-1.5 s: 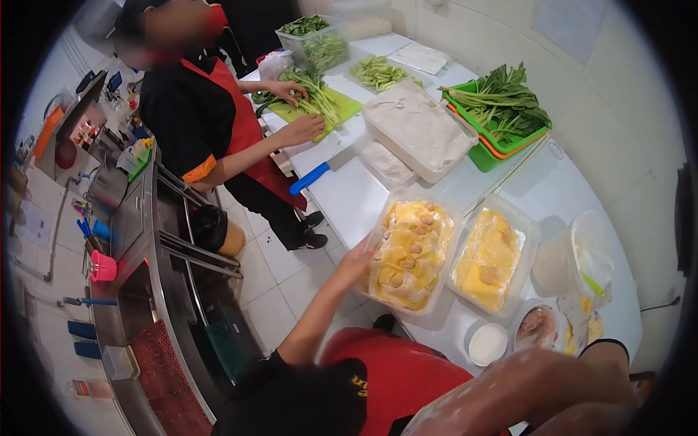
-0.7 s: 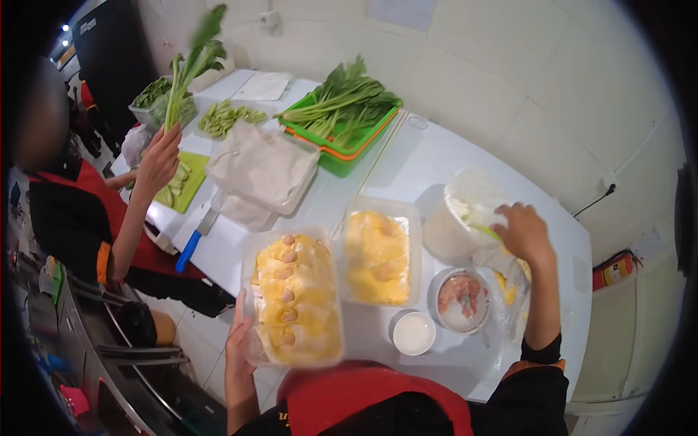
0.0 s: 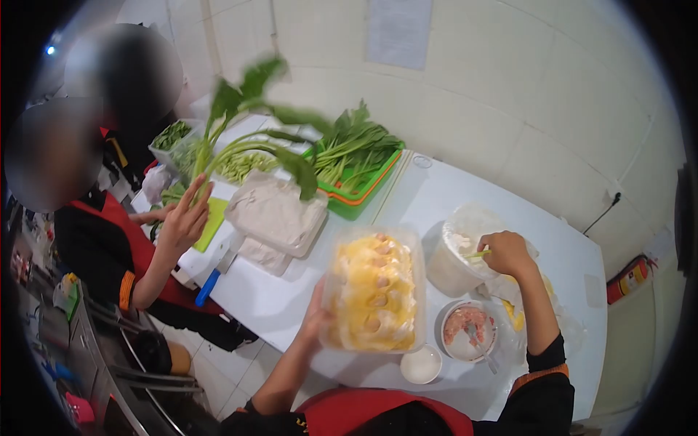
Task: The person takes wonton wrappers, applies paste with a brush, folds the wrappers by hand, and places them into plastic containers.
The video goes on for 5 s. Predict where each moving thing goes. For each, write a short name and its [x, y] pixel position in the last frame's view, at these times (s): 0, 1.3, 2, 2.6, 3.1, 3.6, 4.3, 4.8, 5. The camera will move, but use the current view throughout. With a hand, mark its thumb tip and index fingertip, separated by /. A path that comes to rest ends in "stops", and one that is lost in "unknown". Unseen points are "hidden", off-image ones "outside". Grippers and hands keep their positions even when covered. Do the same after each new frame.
clear plastic container of folded wontons: [374, 291] [368, 292] [374, 310] [377, 305] [383, 316] [363, 313] [291, 329] [313, 316] [311, 312]
green plastic spoon: [476, 255] [409, 278] [485, 230] [482, 254] [456, 269] [416, 270] [482, 251] [489, 263] [489, 263]
yellow wonton wrapper with filling: [390, 299] [390, 299] [390, 299] [390, 299] [390, 299] [390, 299] [390, 299] [384, 283] [385, 288]
left hand: [334, 318]/[334, 272] [331, 311]/[328, 272] [330, 328]/[335, 288] [335, 327]/[337, 285] [340, 337]/[345, 291] [320, 330]/[324, 289] [254, 356]/[254, 313] [280, 339]/[272, 306] [277, 334]/[266, 300]
right hand: [490, 256]/[485, 253] [445, 283]/[439, 274] [513, 243]/[511, 236] [500, 255]/[494, 252] [487, 271]/[481, 266] [452, 272]/[445, 267] [510, 249]/[507, 243] [395, 275]/[394, 251] [394, 271]/[392, 251]

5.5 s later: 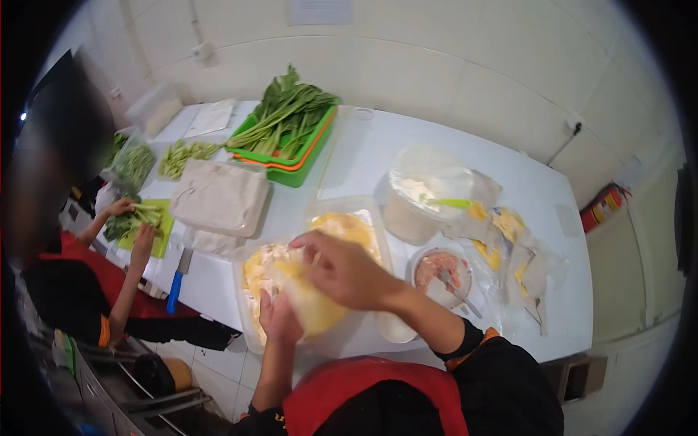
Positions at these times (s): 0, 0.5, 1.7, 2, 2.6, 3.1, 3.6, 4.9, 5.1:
yellow wonton wrapper with filling: [310, 296] [315, 312] [325, 314] [332, 317] [316, 320] [305, 320] [300, 321] [250, 271] [246, 279]
left hand: [259, 289]/[294, 262] [299, 293]/[307, 283] [310, 299]/[324, 292] [315, 307]/[328, 295] [322, 330]/[317, 330] [306, 325]/[310, 324] [300, 323]/[305, 317] [273, 303]/[261, 288] [272, 303]/[262, 286]
right hand: [313, 275]/[298, 247] [411, 350]/[405, 322] [341, 315]/[341, 285] [346, 305]/[347, 281] [324, 321]/[304, 300] [309, 318]/[295, 301] [302, 318]/[292, 302] [244, 255]/[233, 242] [238, 274]/[225, 260]

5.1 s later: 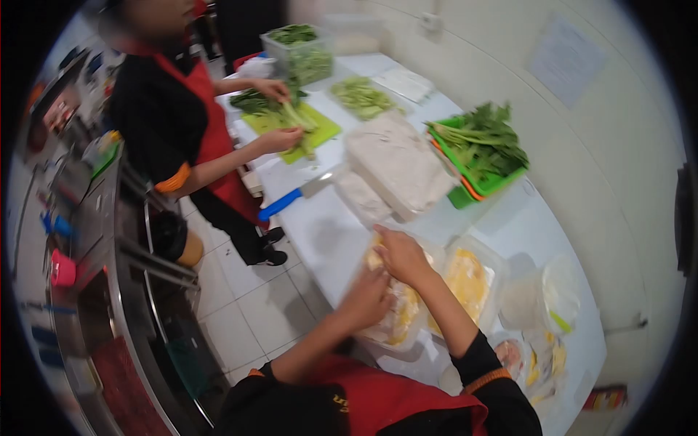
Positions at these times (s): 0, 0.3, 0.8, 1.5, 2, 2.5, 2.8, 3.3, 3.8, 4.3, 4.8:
yellow wonton wrapper with filling: [377, 256] [394, 253] [394, 253] [394, 253] [394, 253] [394, 253] [394, 253] [394, 253] [394, 253] hidden hidden
yellow wonton wrapper with filling: hidden hidden [464, 287] [446, 345] [440, 333] [439, 343] [444, 346] [457, 347] [412, 326] [382, 263] [371, 264]
left hand: [389, 295]/[388, 273] [379, 298]/[383, 273] [402, 306]/[412, 283] [448, 322]/[462, 322] [456, 341]/[453, 335] [453, 350]/[451, 340] [452, 331]/[452, 328] [451, 355]/[446, 344] [421, 339]/[412, 322] [363, 265]/[356, 237] [379, 305]/[382, 287]
right hand: [378, 248]/[376, 227] [461, 270]/[463, 250] [478, 278]/[485, 259] [499, 367]/[500, 348] [480, 396]/[473, 374] [474, 359]/[471, 337] [467, 353]/[485, 327] [464, 354]/[470, 322] [425, 340]/[429, 312] [392, 245]/[393, 226] [380, 256]/[378, 234]

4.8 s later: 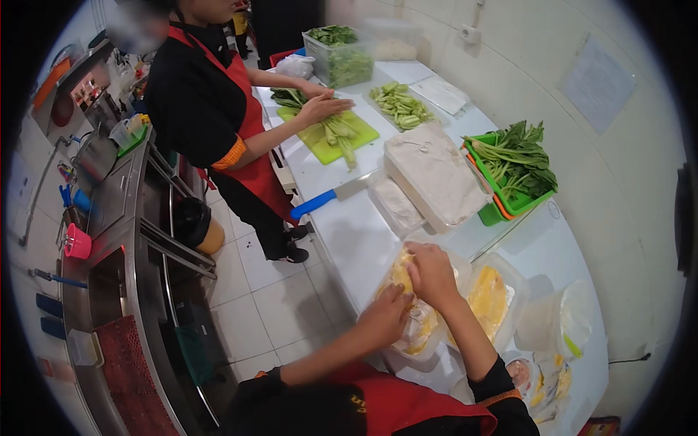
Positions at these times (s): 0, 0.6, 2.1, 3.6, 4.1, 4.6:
yellow wonton wrapper with filling: [401, 272] [431, 267] [431, 267] hidden hidden hidden
yellow wonton wrapper with filling: hidden [494, 300] [446, 329] [442, 343] [420, 341] [410, 278]
left hand: [405, 314]/[409, 296] [404, 313]/[411, 287] [469, 320]/[474, 317] [449, 324]/[448, 323] [426, 338]/[421, 337] [388, 289]/[379, 268]
right hand: [411, 266]/[412, 244] [516, 306]/[517, 293] [478, 406]/[487, 382] [470, 339]/[484, 318] [439, 336]/[445, 318] [418, 271]/[424, 258]

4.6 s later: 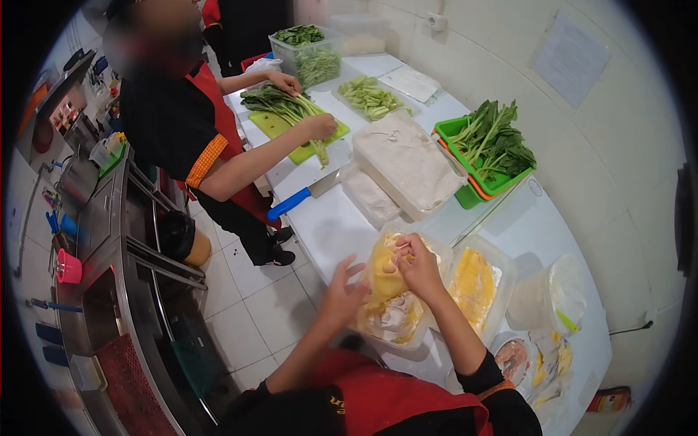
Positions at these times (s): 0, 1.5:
yellow wonton wrapper with filling: [389, 267] [422, 267]
yellow wonton wrapper with filling: [472, 275] [485, 280]
left hand: [366, 280]/[356, 260] [403, 293]/[406, 277]
right hand: [396, 259]/[401, 247] [487, 279]/[493, 257]

